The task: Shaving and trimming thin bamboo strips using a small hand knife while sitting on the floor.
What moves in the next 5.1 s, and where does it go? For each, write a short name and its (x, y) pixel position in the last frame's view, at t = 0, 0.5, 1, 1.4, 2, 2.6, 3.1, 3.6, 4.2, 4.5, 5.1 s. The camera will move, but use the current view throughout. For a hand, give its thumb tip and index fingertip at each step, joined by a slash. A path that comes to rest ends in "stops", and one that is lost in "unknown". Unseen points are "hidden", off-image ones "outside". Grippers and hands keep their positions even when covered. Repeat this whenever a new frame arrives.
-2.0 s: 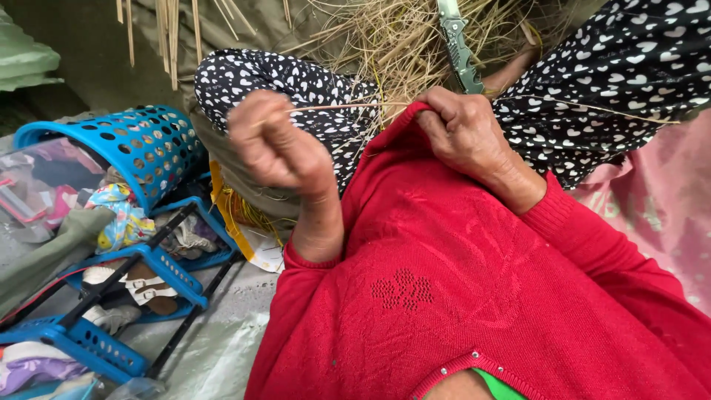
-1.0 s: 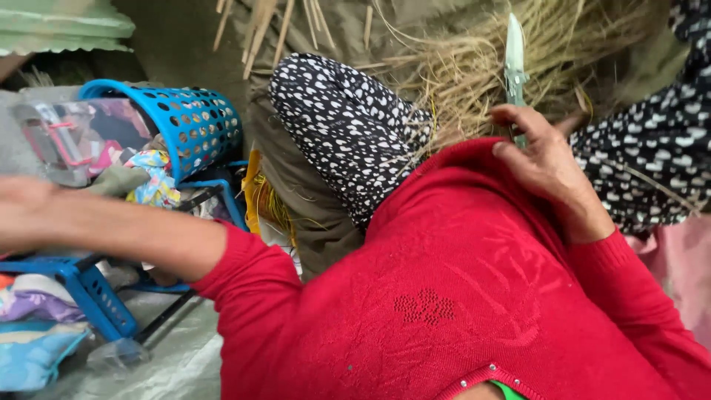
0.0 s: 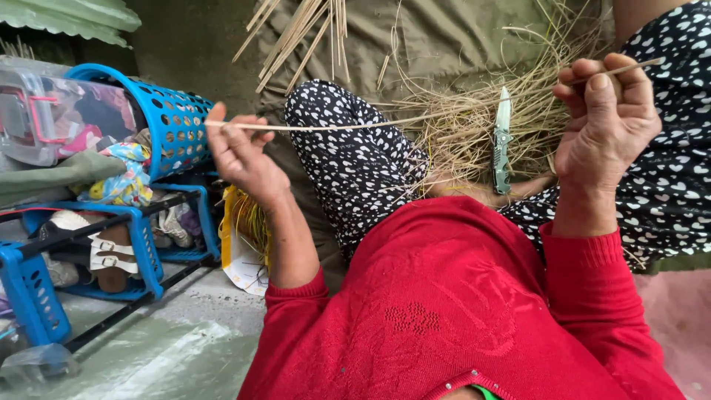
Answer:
thin bamboo strip: (433, 116) (477, 65) (487, 72) (482, 80) (474, 84) (475, 71) (482, 58) (523, 26) (573, 20) (482, 22) outside
left hand: (231, 125)/(221, 104) (422, 72)/(429, 57) (471, 88)/(460, 89) (479, 96)/(468, 94) (464, 97)/(462, 102) (423, 77)/(430, 85) (398, 71)/(411, 68) (303, 51)/(309, 38) (376, 98)/(381, 95) (317, 29)/(321, 23) outside
right hand: (601, 72)/(616, 59) (541, 62)/(549, 56) (507, 70)/(511, 60) (497, 88)/(490, 77) (501, 80)/(495, 64) (549, 34)/(538, 62) (615, 7)/(608, 28) outside outside outside (547, 69)/(540, 75)

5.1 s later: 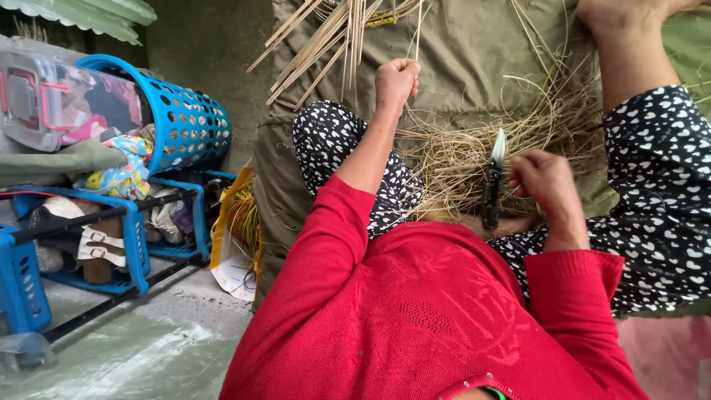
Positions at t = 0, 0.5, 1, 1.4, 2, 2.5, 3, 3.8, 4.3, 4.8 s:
small knife with dark handle: (493, 178) (496, 176) (518, 173) (542, 181) (525, 196) (494, 201) (503, 207) (492, 217) (509, 211) (555, 194)
thin bamboo strip: hidden hidden hidden (373, 23) (535, 137) (535, 144) (511, 128) (538, 148) (531, 163) (503, 180)
left hand: (415, 69)/(420, 68) (400, 31)/(402, 37) (399, 5)/outside (402, 9)/outside (411, 222)/(421, 212) (441, 211)/(451, 195) (460, 174)/(465, 166) (463, 196)/(465, 188) (433, 214)/(437, 207) (390, 231)/(393, 224)
right hand: (514, 163)/(508, 166) (485, 176)/(503, 162) (519, 172)/(519, 153) (547, 166)/(543, 157) (529, 178)/(529, 153) (498, 181)/(491, 161) (502, 183)/(492, 165) (490, 194)/(475, 178) (508, 189)/(495, 175) (563, 161)/(551, 150)

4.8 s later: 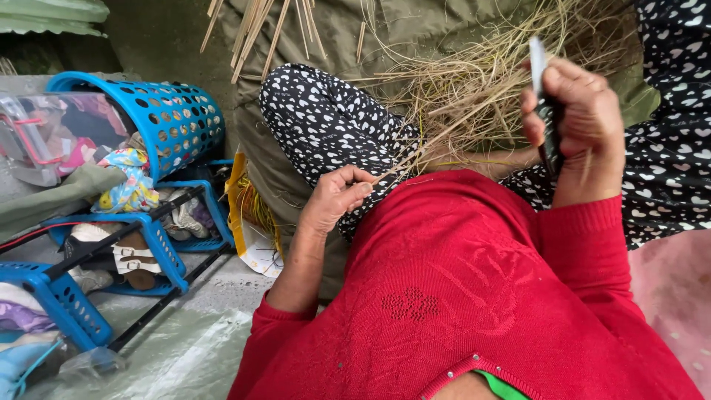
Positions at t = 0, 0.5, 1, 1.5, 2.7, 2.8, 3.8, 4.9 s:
small knife with dark handle: (545, 108) (476, 156) (473, 156) (507, 136) (483, 145) (481, 146) (452, 157) (543, 102)
thin bamboo strip: (483, 104) (496, 75) (506, 84) (491, 106) (496, 87) (497, 91) (472, 83) (421, 90)
left hand: (370, 190)/(372, 181) (420, 143)/(420, 132) (430, 151)/(432, 143) (395, 188)/(398, 180) (418, 160)/(420, 152) (412, 165)/(415, 158) (422, 136)/(427, 136) (369, 169)/(371, 166)
right hand: (552, 62)/(535, 51) (473, 126)/(453, 110) (469, 134)/(450, 128) (503, 111)/(486, 103) (475, 121)/(462, 121) (476, 120)/(465, 121) (447, 135)/(429, 122) (549, 59)/(535, 47)

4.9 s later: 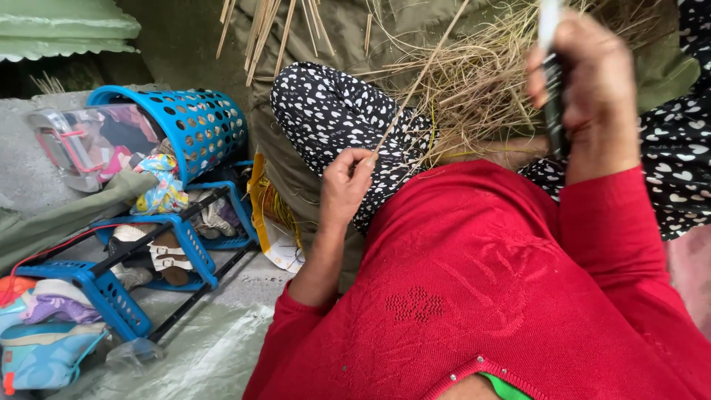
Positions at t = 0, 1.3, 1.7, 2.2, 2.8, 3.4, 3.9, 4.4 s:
small knife with dark handle: (552, 76) (559, 73) (460, 147) (466, 135) (507, 100) (460, 135) (468, 125) (539, 77)
thin bamboo strip: (421, 76) (425, 91) (468, 79) (482, 74) (478, 90) (439, 75) (433, 87) (465, 92)
left hand: (373, 162)/(375, 158) (366, 183)/(369, 180) (423, 127)/(431, 119) (429, 137)/(435, 135) (393, 179)/(398, 174) (391, 151)/(394, 146) (409, 145)/(411, 141) (375, 173)/(375, 170)
right hand: (555, 28)/(539, 17) (563, 18)/(550, 16) (452, 124)/(434, 117) (459, 117)/(447, 123) (499, 77)/(489, 75) (452, 111)/(430, 94) (455, 101)/(448, 105) (540, 37)/(531, 32)

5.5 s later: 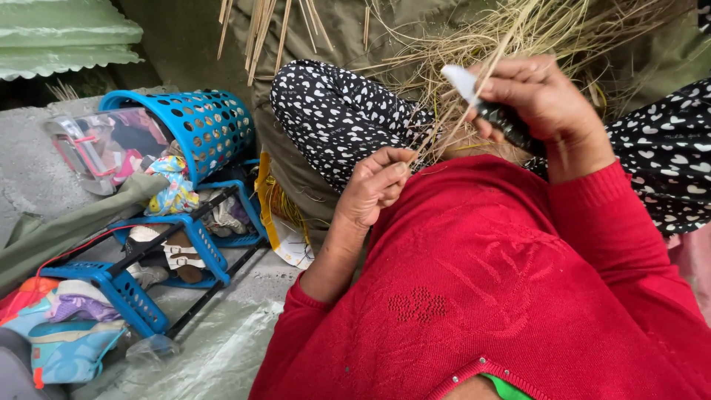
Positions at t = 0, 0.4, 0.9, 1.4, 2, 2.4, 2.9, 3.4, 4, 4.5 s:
small knife with dark handle: (490, 109) (554, 63) (444, 147) (446, 142) (489, 109) (584, 59) (441, 148) (496, 100) (511, 89) (448, 131)
thin bamboo strip: (478, 89) (478, 86) (442, 70) (455, 73) (474, 84) (437, 79) (450, 73) (465, 85) (424, 72) (444, 73)
left hand: (403, 171)/(411, 156) (369, 188)/(375, 177) (404, 139)/(406, 125) (413, 143)/(414, 130) (397, 172)/(405, 157) (370, 180)/(377, 168) (402, 146)/(407, 137) (388, 174)/(396, 163) (378, 164)/(385, 154) (393, 148)/(398, 141)
right hand: (481, 89)/(464, 79) (559, 16)/(549, 20) (439, 128)/(418, 117) (439, 125)/(426, 126) (482, 83)/(467, 79) outside (430, 129)/(418, 133) (486, 76)/(471, 75) (509, 60)/(490, 49) (438, 106)/(426, 108)

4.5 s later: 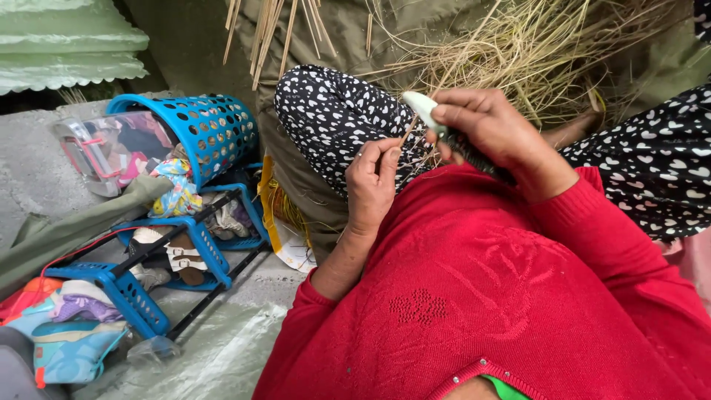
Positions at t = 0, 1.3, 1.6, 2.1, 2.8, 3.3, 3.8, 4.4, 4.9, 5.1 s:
small knife with dark handle: (450, 133) (463, 119) (499, 84) (480, 101) (490, 98) (574, 45) (448, 141) (486, 118) (554, 61) (640, 38)
thin bamboo strip: (447, 76) (405, 76) (464, 68) (477, 54) (470, 74) (385, 102) (454, 58) (476, 82) (462, 97) (410, 90)
left hand: (395, 149)/(401, 142) (390, 81)/(389, 75) (450, 121)/(464, 109) (422, 125)/(427, 124) (397, 158)/(402, 161) (326, 199)/(331, 200) (418, 126)/(424, 127) (409, 165)/(416, 169) (362, 198)/(367, 199) (350, 188)/(355, 185)
right hand: (441, 108)/(429, 110) (453, 89)/(438, 57) (499, 44)/(489, 41) (469, 77)/(452, 67) (476, 74)/(472, 78) outside (444, 120)/(422, 109) (478, 98)/(467, 102) (559, 24)/(552, 23) outside

